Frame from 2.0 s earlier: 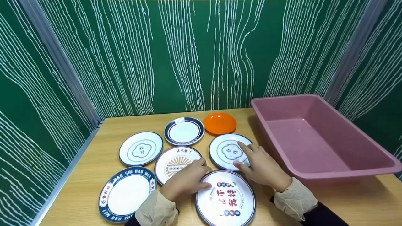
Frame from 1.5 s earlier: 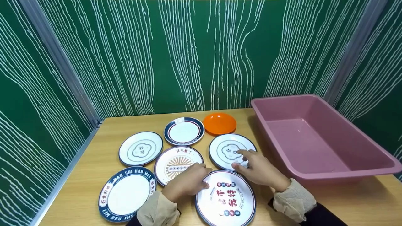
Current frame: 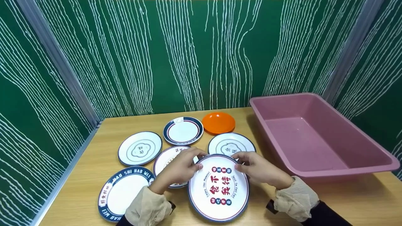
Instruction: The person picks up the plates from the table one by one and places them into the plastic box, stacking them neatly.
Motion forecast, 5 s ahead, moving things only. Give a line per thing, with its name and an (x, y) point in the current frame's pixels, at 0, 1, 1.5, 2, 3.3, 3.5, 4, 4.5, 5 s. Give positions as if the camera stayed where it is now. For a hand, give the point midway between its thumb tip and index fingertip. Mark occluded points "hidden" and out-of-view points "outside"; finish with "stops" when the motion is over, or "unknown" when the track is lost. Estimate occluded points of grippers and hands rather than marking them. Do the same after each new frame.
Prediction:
white plate with large red Chinese characters: (219, 188) (244, 145) (274, 123) (294, 121) (303, 134) (303, 135) (302, 140) (300, 142) (298, 143)
left hand: (213, 159) (189, 152) (177, 160) (171, 161) (165, 159) (165, 159) (165, 159) (168, 158) (170, 157)
right hand: (239, 163) (278, 133) (309, 120) (324, 121) (330, 133) (329, 135) (322, 139) (320, 141) (317, 140)

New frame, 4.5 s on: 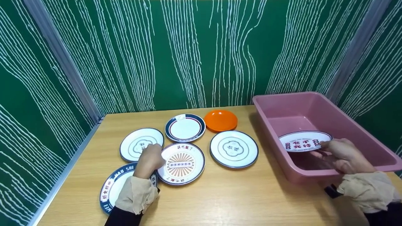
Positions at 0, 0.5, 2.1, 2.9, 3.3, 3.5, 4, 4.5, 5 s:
white plate with orange sunburst pattern: (180, 164) (180, 164) (183, 163) (187, 159) (191, 151) (198, 145) (218, 136) (226, 137) (229, 141)
left hand: (170, 155) (172, 154) (168, 155) (179, 142) (179, 136) (183, 135) (197, 134) (206, 140) (209, 143)
right hand: (323, 140) (321, 139) (331, 130) (302, 126) (283, 128) (275, 129) (265, 132) (259, 139) (262, 143)

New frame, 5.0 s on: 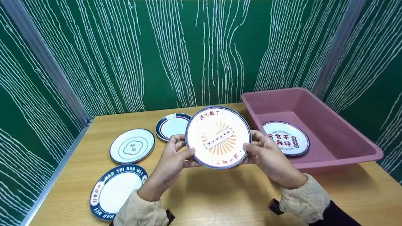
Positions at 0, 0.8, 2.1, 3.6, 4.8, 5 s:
white plate with orange sunburst pattern: (218, 137) (247, 123) (292, 119) (292, 133) stops
left hand: (198, 141) (174, 134) (126, 148) (113, 176) stops
right hand: (250, 139) (280, 119) (321, 116) (315, 130) (318, 127) (314, 126)

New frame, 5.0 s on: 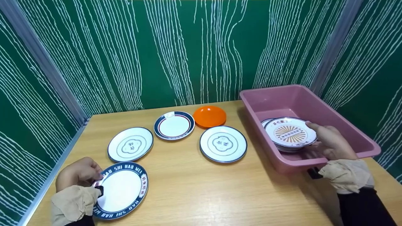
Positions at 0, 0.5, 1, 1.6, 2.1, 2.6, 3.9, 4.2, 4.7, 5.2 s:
white plate with wide blue lettered rim: (120, 190) (120, 189) (122, 184) (131, 169) (143, 148) (166, 138) (202, 128) (212, 134) (221, 132) (234, 129)
left hand: (110, 175) (109, 172) (113, 166) (120, 152) (126, 140) (148, 135) (188, 140) (197, 145) (197, 144) (169, 139)
right hand: (312, 123) (308, 121) (317, 120) (312, 111) (307, 106) (281, 114) (244, 138) (245, 139) (255, 134) (270, 124)

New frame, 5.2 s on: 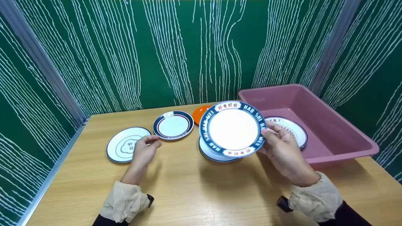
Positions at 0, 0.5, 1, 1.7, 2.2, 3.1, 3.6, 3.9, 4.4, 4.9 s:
white plate with wide blue lettered rim: (233, 129) (270, 115) (291, 115) (297, 122) (293, 127) (292, 129) (288, 132) (284, 132) stops
left hand: (168, 139) (138, 141) (123, 149) (120, 155) (119, 155) (118, 154) (118, 154) (118, 154) (116, 149) (117, 143)
right hand: (269, 124) (307, 110) (328, 111) (329, 120) (321, 123) (316, 121) (312, 119) (311, 119) (312, 118) (314, 113)

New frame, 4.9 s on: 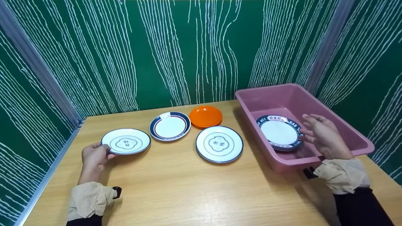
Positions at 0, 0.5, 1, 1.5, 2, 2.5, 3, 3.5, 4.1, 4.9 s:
white plate with flower outline and thin blue rim: (126, 141) (132, 133) (149, 126) (170, 126) (191, 133) (207, 143) (215, 147) (225, 139) (251, 122) (282, 114)
left hand: (114, 145) (119, 140) (134, 132) (154, 132) (172, 138) (188, 146) (197, 151) (200, 150) (206, 147) (206, 138)
right hand: (309, 113) (311, 108) (292, 113) (278, 119) (263, 126) (244, 138) (245, 143) (258, 133) (286, 115) (314, 110)

